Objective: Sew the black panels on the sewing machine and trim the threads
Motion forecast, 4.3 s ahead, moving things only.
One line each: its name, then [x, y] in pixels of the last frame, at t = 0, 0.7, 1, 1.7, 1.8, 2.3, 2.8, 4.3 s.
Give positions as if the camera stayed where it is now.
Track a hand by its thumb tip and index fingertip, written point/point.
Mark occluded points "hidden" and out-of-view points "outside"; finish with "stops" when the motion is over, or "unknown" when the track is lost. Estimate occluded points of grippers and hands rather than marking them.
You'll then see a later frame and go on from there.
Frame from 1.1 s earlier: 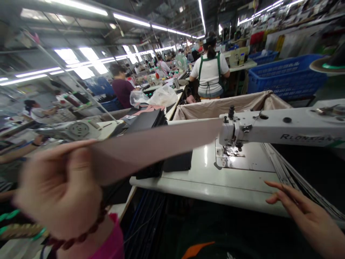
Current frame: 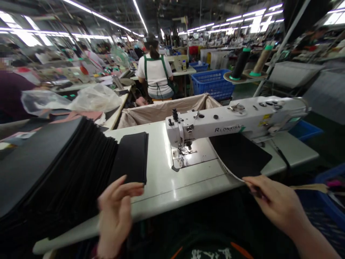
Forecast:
black rectangular panel: [131, 158] [174, 210] [171, 186] [174, 186] [174, 185] [174, 185] [173, 184] [169, 160]
right hand: [254, 192]/[242, 181] [189, 169]/[183, 161] stops

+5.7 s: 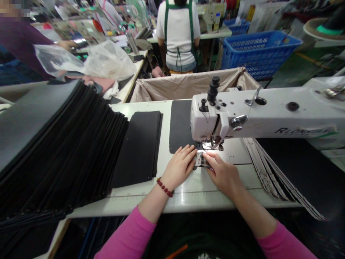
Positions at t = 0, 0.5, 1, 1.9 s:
black rectangular panel: [183, 127] [183, 124] [183, 123] [181, 172]
left hand: [194, 161]/[199, 151] [195, 160]/[198, 148] [195, 160]/[194, 144] [192, 221]/[198, 207]
right hand: [210, 167]/[204, 154] [210, 166]/[204, 154] [209, 166]/[204, 155] [210, 169]/[203, 161]

